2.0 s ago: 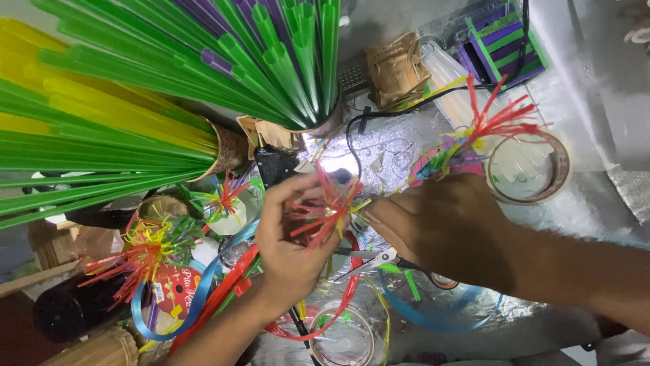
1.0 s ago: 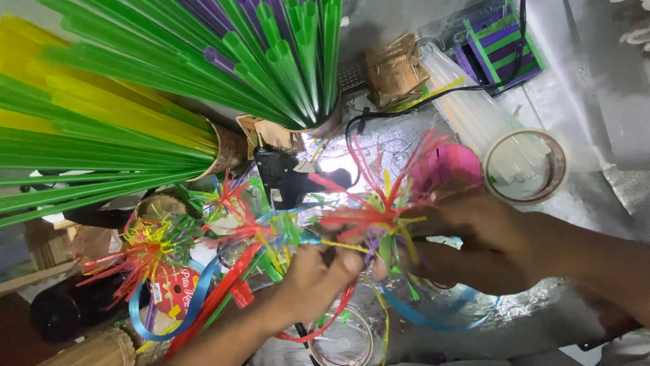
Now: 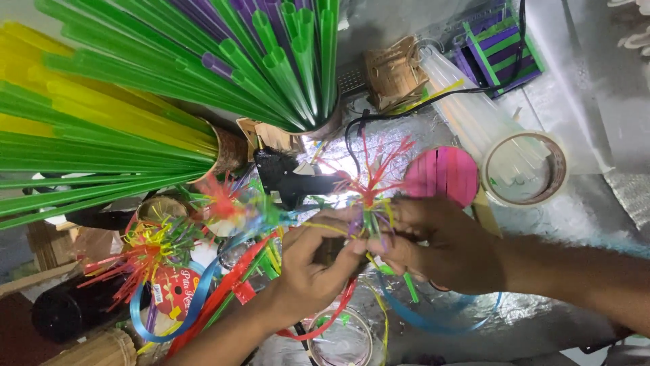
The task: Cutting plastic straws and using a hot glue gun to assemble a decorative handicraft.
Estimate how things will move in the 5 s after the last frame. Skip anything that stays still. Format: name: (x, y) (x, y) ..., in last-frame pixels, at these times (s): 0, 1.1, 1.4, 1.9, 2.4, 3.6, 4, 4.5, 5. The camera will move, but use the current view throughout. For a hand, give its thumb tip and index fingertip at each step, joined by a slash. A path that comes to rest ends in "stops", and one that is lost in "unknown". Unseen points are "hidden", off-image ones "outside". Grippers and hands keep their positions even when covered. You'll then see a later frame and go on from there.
two-headed straw flower sprig: (340, 230) (340, 252) (335, 248) (337, 248) (348, 265) (367, 263) (342, 255) (326, 257) (337, 239)
left hand: (359, 245)/(358, 235) (366, 249)/(370, 244) (359, 257)/(367, 251) (363, 258)/(359, 244) (377, 258)/(370, 249) (374, 246)/(352, 260) (372, 252)/(367, 243) (352, 259)/(347, 246) (363, 255)/(368, 248)
right hand: (374, 244)/(361, 253) (386, 237)/(400, 271) (402, 263)/(397, 281) (387, 259)/(405, 287) (375, 251)/(379, 244) (384, 265)/(364, 255) (418, 231)/(423, 232) (383, 240)/(385, 234) (387, 256)/(365, 249)

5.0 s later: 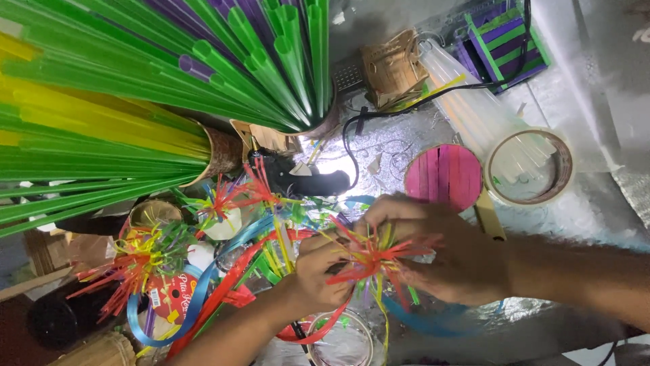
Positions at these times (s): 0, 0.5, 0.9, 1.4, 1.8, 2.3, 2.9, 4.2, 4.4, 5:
two-headed straw flower sprig: (335, 242) (339, 242) (351, 243) (346, 245) (346, 227) (344, 273) (338, 249) (344, 259) (355, 264) (349, 255)
left hand: (362, 257)/(367, 250) (352, 268)/(347, 246) (332, 237)/(328, 233) (336, 230)/(334, 226) (379, 280)/(361, 265) (382, 279)/(367, 249) (369, 267)/(354, 279) (336, 276)/(367, 251) (370, 261)/(362, 247) (370, 260)/(358, 246)
right hand: (386, 262)/(364, 253) (401, 253)/(387, 257) (379, 266)/(364, 266) (368, 278)/(360, 268) (402, 250)/(405, 263) (392, 247)/(368, 251) (381, 253)/(373, 269) (402, 280)/(390, 255) (365, 269)/(369, 250) (388, 249)/(370, 252)

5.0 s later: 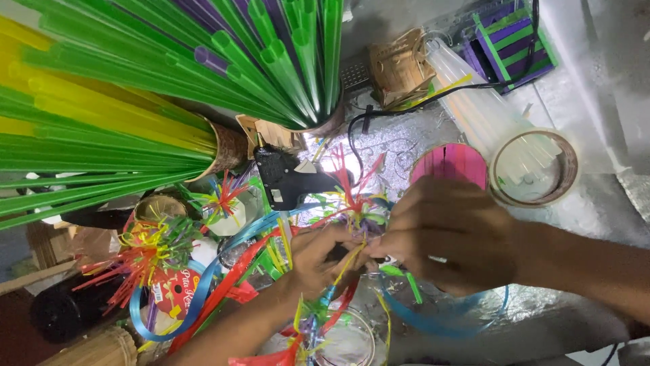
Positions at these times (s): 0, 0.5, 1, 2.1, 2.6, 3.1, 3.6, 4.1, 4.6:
two-headed straw flower sprig: (355, 251) (356, 262) (346, 233) (377, 223) (397, 214) (404, 208) (401, 203) (381, 224) (365, 226)
left hand: (375, 256)/(363, 243) (352, 259)/(359, 242) (366, 248)/(375, 249) (380, 248)/(376, 235) (369, 245)/(377, 238) (366, 260)/(379, 242) (372, 244)/(379, 239) (366, 247)/(360, 214) (346, 243)/(339, 231)
right hand: (396, 244)/(378, 247) (386, 263)/(369, 249) (382, 250)/(368, 234) (386, 232)/(380, 225) (397, 231)/(385, 226) (394, 240)/(385, 237) (395, 229)/(385, 230) (383, 250)/(381, 248) (380, 254)/(373, 241)

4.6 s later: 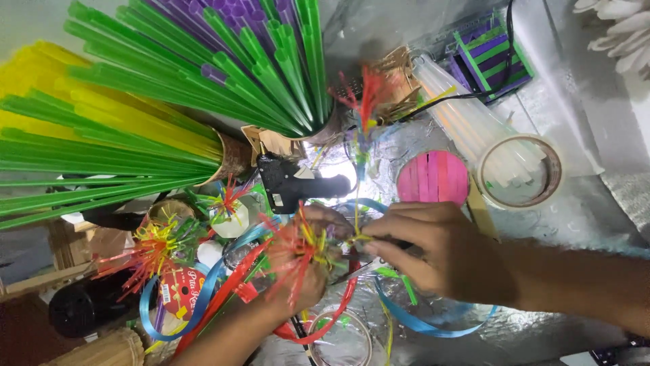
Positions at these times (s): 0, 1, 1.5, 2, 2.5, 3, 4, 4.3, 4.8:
two-headed straw flower sprig: (356, 226) (363, 216) (368, 199) (369, 195) (362, 218) (347, 238) (345, 242) (337, 231) (321, 187)
left hand: (340, 243)/(333, 231) (334, 237)/(315, 211) (307, 267)/(303, 217) (329, 251)/(321, 206) (266, 227)/(278, 207) (339, 236)/(346, 231) (363, 238)/(359, 231) (351, 230)/(349, 222) (337, 197)/(338, 183)
right hand: (368, 250)/(362, 238) (372, 238)/(365, 225) (374, 215)/(372, 205) (376, 210)/(377, 197) (378, 240)/(364, 219) (376, 259)/(364, 246) (369, 252)/(360, 243) (365, 251)/(362, 238) (355, 205)/(349, 185)

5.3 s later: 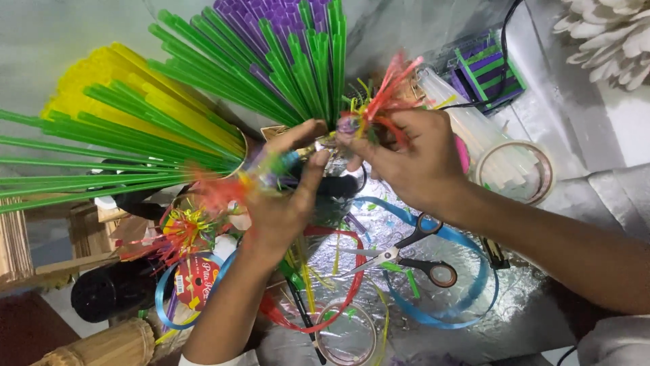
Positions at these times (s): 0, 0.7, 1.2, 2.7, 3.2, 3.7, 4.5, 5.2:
black-handled scissors: (389, 255) (389, 255) (389, 255) (389, 255) (389, 255) (396, 257) (418, 247) (396, 233)
short green straw piece: hidden hidden hidden (344, 232) (344, 191) (350, 202) (337, 205) (357, 201)
left hand: (322, 152)/(309, 130) (304, 144)/(308, 133) (317, 149)/(305, 154) (364, 254)/(359, 211) (336, 213)/(353, 174) (345, 219)/(361, 208) (339, 217)/(351, 196) (345, 225)/(351, 182)
right hand: (344, 141)/(348, 138) (345, 134)/(348, 137) (369, 193)/(387, 173) (390, 197)/(379, 171) (428, 277)/(394, 256) (451, 262)/(415, 255) (455, 288)/(423, 244) (435, 289)/(407, 236)

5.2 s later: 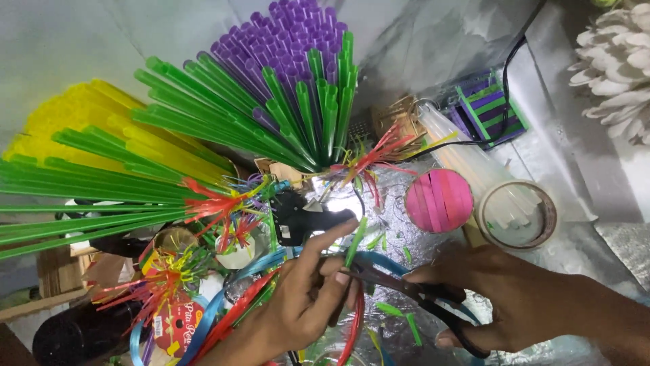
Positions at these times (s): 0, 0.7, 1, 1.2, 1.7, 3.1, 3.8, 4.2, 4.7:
black-handled scissors: (398, 285) (394, 286) (393, 277) (386, 283) (385, 289) (398, 288) (381, 279) stops
short green straw piece: (355, 245) (377, 255) (375, 249) (376, 251) (384, 271) (318, 232) (328, 234) (330, 240) (333, 240)
left hand: (342, 272)/(349, 223) (360, 281)/(342, 209) (363, 278)/(344, 218) (366, 279)/(375, 240) (366, 284)/(377, 271) (319, 238)/(335, 234) (329, 241)/(347, 236) (316, 234)/(325, 223) (317, 232)/(327, 219)
right hand: (438, 342)/(408, 281) (423, 345)/(392, 283) (420, 335)/(391, 274) (412, 338)/(389, 274) (408, 340)/(385, 278) (441, 362)/(398, 301) (410, 349)/(393, 310) (413, 351)/(391, 310) (419, 349)/(375, 296)

